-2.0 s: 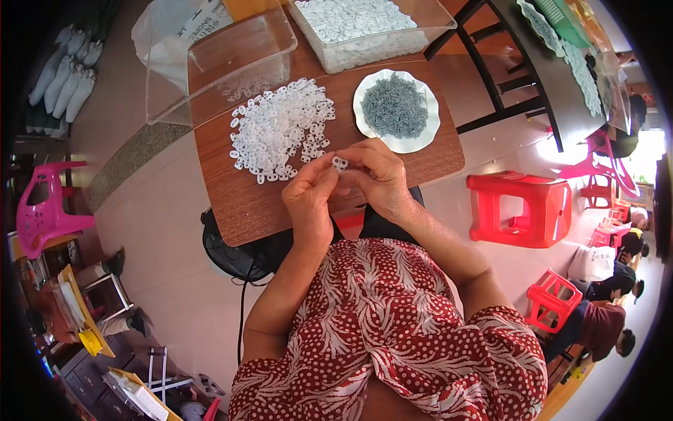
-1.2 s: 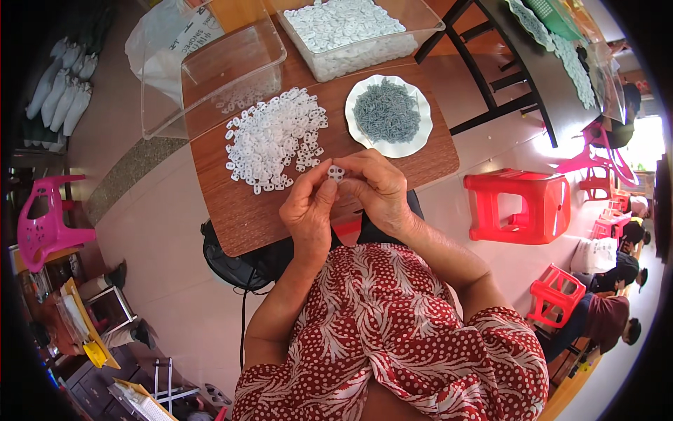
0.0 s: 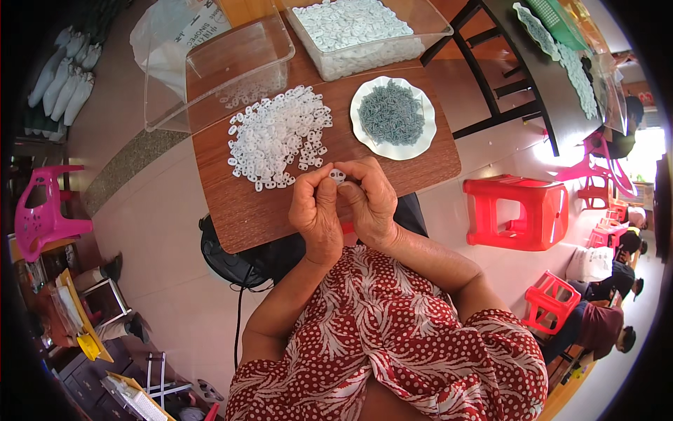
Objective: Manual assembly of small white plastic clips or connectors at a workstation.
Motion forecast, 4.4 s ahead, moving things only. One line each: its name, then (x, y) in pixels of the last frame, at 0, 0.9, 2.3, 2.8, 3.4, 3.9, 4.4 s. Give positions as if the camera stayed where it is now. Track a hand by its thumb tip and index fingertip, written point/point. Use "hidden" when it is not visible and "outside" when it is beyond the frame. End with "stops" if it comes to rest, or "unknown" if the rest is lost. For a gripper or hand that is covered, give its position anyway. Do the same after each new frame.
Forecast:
white plastic clip: (338, 176) (346, 143) hidden hidden hidden hidden hidden
small white plastic insert: hidden hidden (306, 172) (312, 177) (323, 183) (324, 180) (324, 177)
left hand: (330, 180)/(331, 170) (307, 174)/(307, 169) (309, 175)/(307, 175) (315, 178)/(314, 178) (326, 182)/(324, 183) unknown
right hand: (347, 182)/(343, 164) (352, 148)/(352, 143) (327, 131)/(323, 129) (393, 142)/(393, 135) (386, 142)/(384, 140) (392, 132)/(394, 132) (339, 172)/(334, 165)

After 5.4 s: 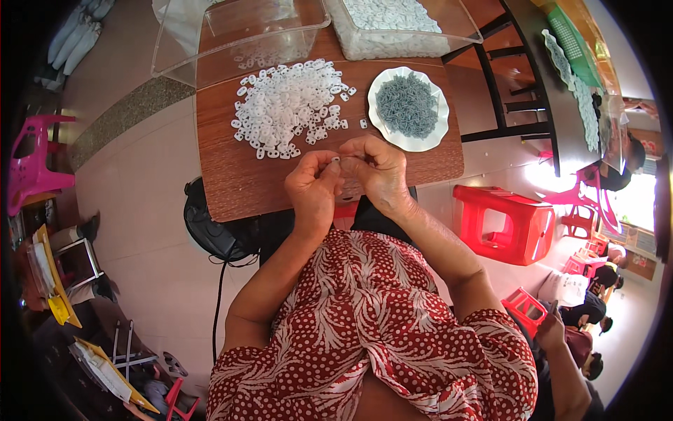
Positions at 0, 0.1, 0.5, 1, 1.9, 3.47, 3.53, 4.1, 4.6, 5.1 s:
small white plastic insert: (335, 160) (335, 157) (336, 158) (329, 160) (314, 154) (338, 153) (340, 154) (346, 157) stops
left hand: (338, 161)/(339, 158) (335, 158)/(336, 155) (334, 160)/(335, 155) (329, 162)/(331, 159) (312, 154)/(314, 152) (334, 152)/(335, 149) (337, 154)/(338, 150) (345, 157)/(344, 154) stops
right hand: (348, 160)/(346, 149) (347, 158)/(345, 147) (347, 160)/(344, 151) (337, 161)/(340, 158) (338, 112)/(340, 105) (358, 147)/(353, 144) stops

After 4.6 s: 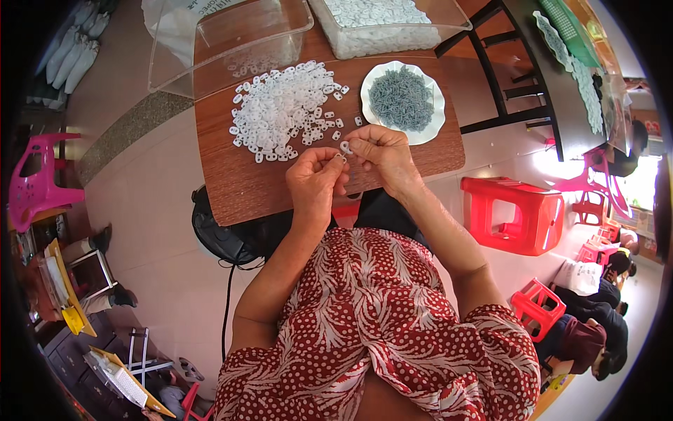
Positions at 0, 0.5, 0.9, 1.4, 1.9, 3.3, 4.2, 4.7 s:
white plastic clip: (346, 147) (347, 146) (344, 149) (342, 154) (341, 151) (345, 154) (343, 157) (345, 161)
right hand: (351, 142)/(348, 140) (353, 140)/(349, 138) (350, 145)/(347, 143) (349, 153)/(345, 148) (347, 161)/(345, 147) (352, 164)/(350, 142) (347, 169)/(350, 148) (348, 170)/(353, 152)

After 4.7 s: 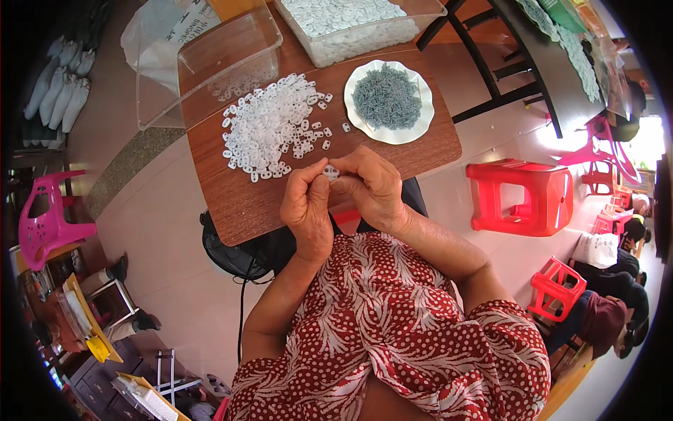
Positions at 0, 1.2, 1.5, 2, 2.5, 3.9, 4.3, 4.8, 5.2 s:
white plastic clip: (331, 173) (324, 171) (322, 174) (321, 175) (355, 83) hidden hidden hidden hidden
left hand: (322, 178)/(324, 164) (314, 177)/(317, 165) (313, 181)/(315, 167) (313, 178)/(315, 166) (295, 155)/(294, 145) (322, 170)/(322, 168) (333, 175)/(332, 174) (331, 170)/(329, 166) (330, 169)/(329, 168)
right hand: (336, 180)/(337, 162) (330, 178)/(331, 164) (328, 184)/(329, 166) (325, 182)/(326, 164) (360, 86)/(361, 77) (386, 134)/(385, 128) (376, 139)/(377, 134) (376, 139)/(380, 138) (375, 134)/(378, 132)

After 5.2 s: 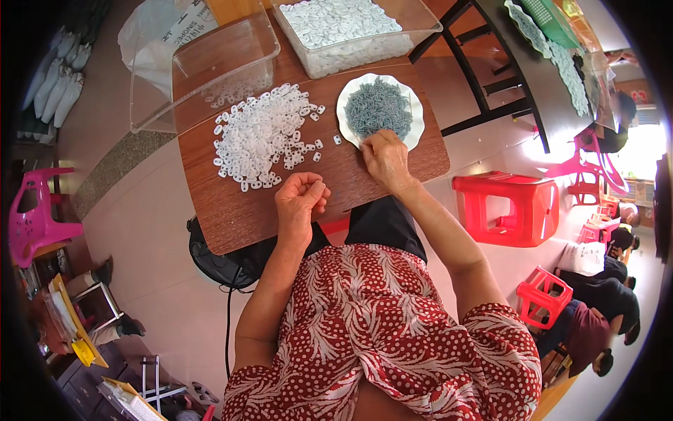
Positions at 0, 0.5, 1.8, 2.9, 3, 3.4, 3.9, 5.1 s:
small white plastic insert: (322, 183) (324, 181) (322, 187) (317, 188) (314, 190) (315, 188) (306, 189) (298, 188)
tiny grey pin: hidden (348, 158) (327, 184) hidden hidden hidden hidden hidden
left hand: (321, 181)/(319, 180) (320, 177)/(323, 177) (325, 187)/(326, 181) (318, 193)/(318, 183) (316, 192)/(317, 184) (315, 190)/(317, 182) (310, 191)/(308, 180) (295, 185)/(298, 185)
right hand: (365, 147)/(369, 145) (350, 161)/(348, 162) (336, 182)/(334, 182) (326, 185)/(325, 183) (324, 188)/(324, 187) (327, 181)/(327, 182) (356, 135)/(361, 138) (307, 136)/(299, 131)

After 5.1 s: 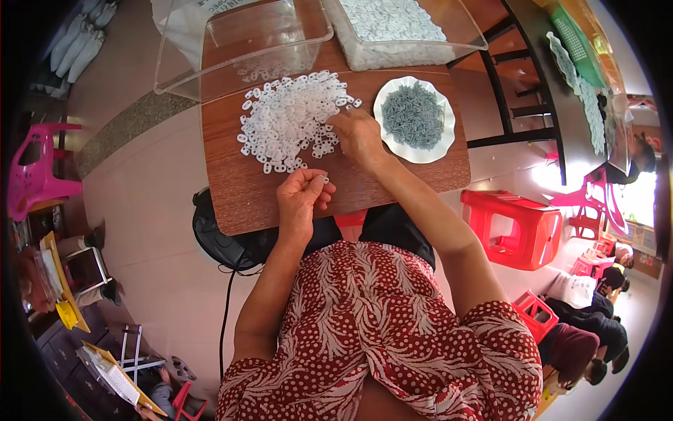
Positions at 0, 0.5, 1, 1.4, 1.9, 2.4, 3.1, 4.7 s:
small white plastic insert: (324, 179) (321, 176) (342, 165) (357, 169) (354, 173) (356, 173) (359, 169) (367, 166)
white plastic clip: hidden hidden (350, 149) (362, 157) (359, 159) (360, 163) (360, 165) (367, 165)
left hand: (321, 175)/(324, 175) (317, 172)/(320, 171) (338, 162)/(343, 158) (354, 166)/(357, 162) (351, 170)/(355, 162) (352, 171)/(353, 157) (356, 172)/(356, 155) (359, 165)/(362, 156)
right hand: (338, 127)/(331, 121) (338, 122)/(337, 118) (359, 152)/(353, 140) (370, 156)/(361, 148) (365, 161)/(360, 151) (370, 166)/(362, 155) (370, 168)/(362, 157) (371, 178)/(374, 159)

